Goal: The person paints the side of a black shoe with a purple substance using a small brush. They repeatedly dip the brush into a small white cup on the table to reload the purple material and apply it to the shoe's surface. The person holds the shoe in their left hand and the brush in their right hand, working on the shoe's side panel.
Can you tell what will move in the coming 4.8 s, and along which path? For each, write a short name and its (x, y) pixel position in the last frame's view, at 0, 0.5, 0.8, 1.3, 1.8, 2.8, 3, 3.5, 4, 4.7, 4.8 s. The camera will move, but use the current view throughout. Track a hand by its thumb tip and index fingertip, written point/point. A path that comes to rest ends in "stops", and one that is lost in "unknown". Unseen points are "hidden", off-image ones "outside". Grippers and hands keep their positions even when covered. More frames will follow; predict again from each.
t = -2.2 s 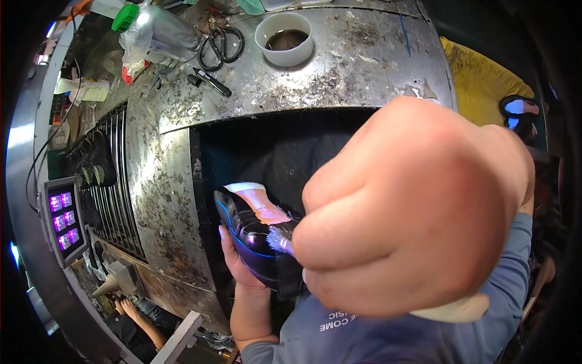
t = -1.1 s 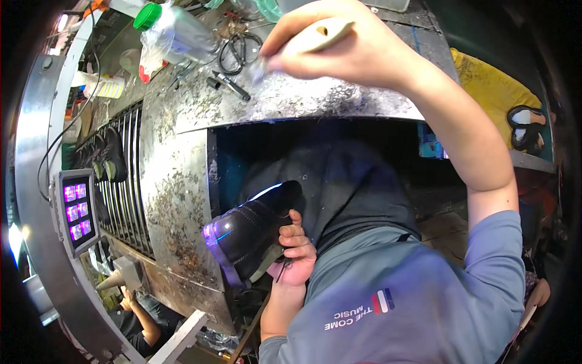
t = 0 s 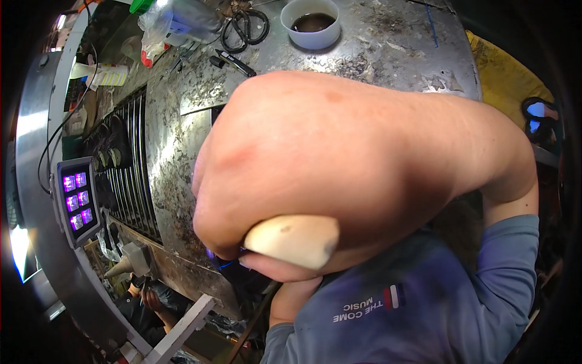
small brush with cream handle: (286, 241) (296, 230) (308, 220) (310, 191) (333, 134) (384, 91) (393, 76) (402, 63) (534, 98) (528, 94) (528, 95)
black leather shoe: (232, 268) (244, 268) (255, 256) (277, 243) (295, 227) (132, 181) (124, 158) (119, 137) hidden hidden hidden
left hand: (289, 214)/(290, 222) (297, 223)/(292, 244) (297, 222)/(294, 244) (303, 229)/(309, 230) (292, 241)/(299, 242) (135, 188)/(124, 188) (122, 159)/(106, 165) (121, 141)/(111, 149) (174, 179)/(158, 175) (187, 201)/(173, 194) (185, 200)/(169, 191)
right hand: (262, 238)/(282, 224) (282, 257)/(287, 233) (299, 248)/(284, 234) (306, 224)/(297, 205) (327, 172)/(314, 161) (391, 109)/(375, 92) (402, 91)/(393, 74) (388, 77)/(380, 60) (526, 95)/(529, 88) (529, 108)/(527, 94) (528, 109)/(528, 92)

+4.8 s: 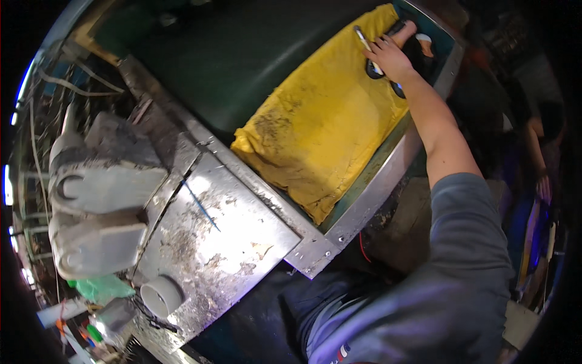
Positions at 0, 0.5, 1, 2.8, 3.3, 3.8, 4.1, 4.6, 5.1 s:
small brush with cream handle: (368, 49) (390, 47) outside (156, 314) outside outside outside outside outside
black leather shoe: (391, 45) (370, 71) outside outside outside outside outside outside outside
left hand: outside outside outside/(213, 359) outside outside outside outside outside outside
right hand: (381, 63)/(366, 48) (358, 67)/(384, 37) outside (161, 325)/(153, 313) outside outside outside outside outside

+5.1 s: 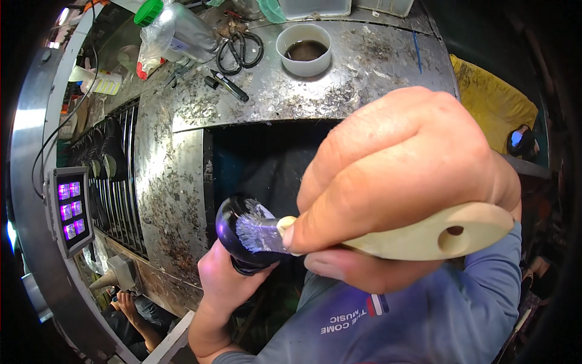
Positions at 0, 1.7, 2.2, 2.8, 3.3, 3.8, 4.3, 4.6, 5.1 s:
small brush with cream handle: (382, 240) (320, 42) (319, 19) (297, 204) (316, 236) (338, 249) (347, 272) (364, 278) (394, 265)
black leather shoe: (247, 235) (265, 248) (261, 246) (258, 246) (250, 242) (246, 242) (242, 237) (238, 232) (257, 244)
left hand: (274, 261)/(247, 230) (239, 258)/(252, 228) (235, 252)/(246, 228) (243, 254)/(252, 225) (239, 249)/(245, 229) (222, 243)/(236, 227) (209, 241)/(234, 223) (212, 234)/(242, 212) (236, 225)/(263, 206)
right hand: (307, 253)/(293, 242) (300, 56)/(296, 42) (303, 26)/(303, 18) (277, 224)/(264, 210) (296, 247)/(288, 238) (321, 250)/(329, 234) (358, 272)/(354, 247) (351, 264)/(349, 241) (328, 255)/(317, 231)

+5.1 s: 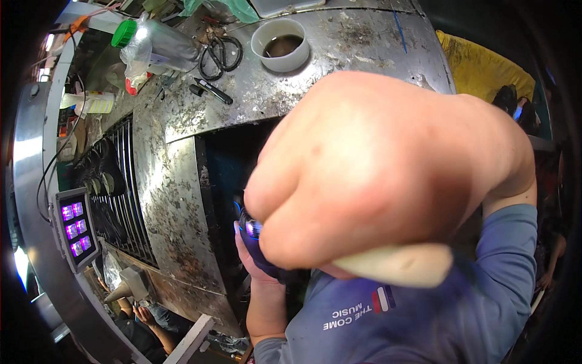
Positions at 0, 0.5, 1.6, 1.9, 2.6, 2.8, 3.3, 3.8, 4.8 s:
small brush with cream handle: (373, 262) (287, 32) (286, 230) (289, 238) (292, 239) (291, 241) (292, 233) (291, 221) (317, 127)
black leather shoe: (257, 244) (259, 232) (252, 260) (250, 262) (238, 272) (237, 274) (239, 268) (241, 265) (251, 255)
left hand: (235, 227)/(259, 206) (262, 234)/(293, 209) (262, 245)/(276, 234) (269, 237)/(282, 228) (279, 228)/(282, 239) (280, 231)/(281, 247) (281, 237)/(280, 257) (284, 240)/(280, 260) (237, 235)/(261, 216)
right hand: (301, 254)/(286, 231) (283, 39)/(282, 32) (243, 242)/(237, 231) (249, 250)/(241, 236) (258, 256)/(260, 240) (257, 260)/(252, 252) (268, 257)/(261, 247) (281, 247)/(272, 233) (316, 144)/(303, 132)

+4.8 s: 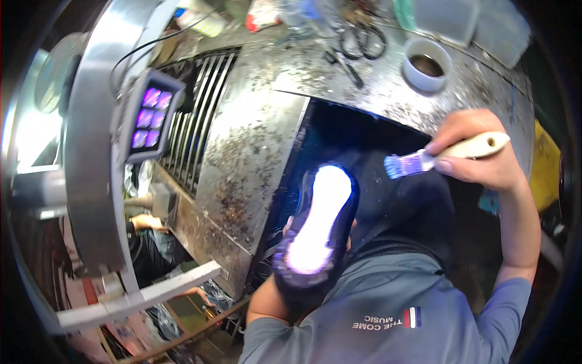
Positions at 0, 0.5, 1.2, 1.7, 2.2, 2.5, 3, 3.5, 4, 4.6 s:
small brush with cream handle: (447, 156) (465, 154) (473, 136) (495, 141) (545, 194) (544, 189) (563, 204) hidden (463, 91) (428, 56)
black leather shoe: (316, 235) (226, 169) (203, 100) (190, 93) hidden hidden hidden hidden hidden hidden
black leather shoe with strap: (553, 206) (553, 206) (553, 206) (553, 206) (560, 208) (555, 208) (561, 209) (551, 195) (384, 226) (330, 235)
left hand: (308, 211)/(337, 203) (233, 181)/(211, 164) (197, 98)/(184, 97) (205, 115)/(191, 107) (264, 169)/(252, 153) (279, 178)/(272, 162) (317, 202)/(313, 188) (412, 230)/(421, 184) (362, 275)/(392, 217) (324, 268)/(330, 220)
right hand: (441, 168)/(436, 154) (466, 163)/(462, 146) (471, 144)/(472, 133) (484, 147)/(483, 124) (540, 209)/(541, 196) (538, 204)/(538, 195) unknown

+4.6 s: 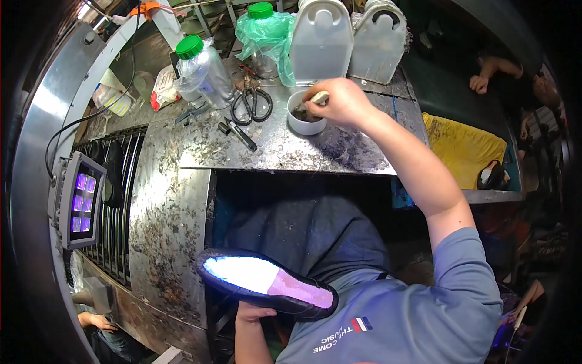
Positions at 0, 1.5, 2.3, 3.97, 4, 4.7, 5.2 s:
small brush with cream handle: (314, 102) (332, 219) (352, 234) (363, 224) (360, 224) (331, 236) (332, 249)
black leather shoe with strap: (268, 284) (269, 279) (265, 276) (257, 264) (258, 264) (272, 269) (271, 268)
left hand: (276, 315)/(263, 272) (249, 296)/(256, 291) (235, 279)/(237, 273) (284, 304)/(255, 266) (286, 306)/(256, 266) (276, 294)/(269, 267) (261, 281)/(267, 263)
right hand: (311, 106)/(310, 99) (324, 236)/(312, 222) (338, 255)/(331, 249) (328, 231)/(325, 222) (326, 230)/(322, 221) (311, 243)/(305, 237) (317, 262)/(316, 253)

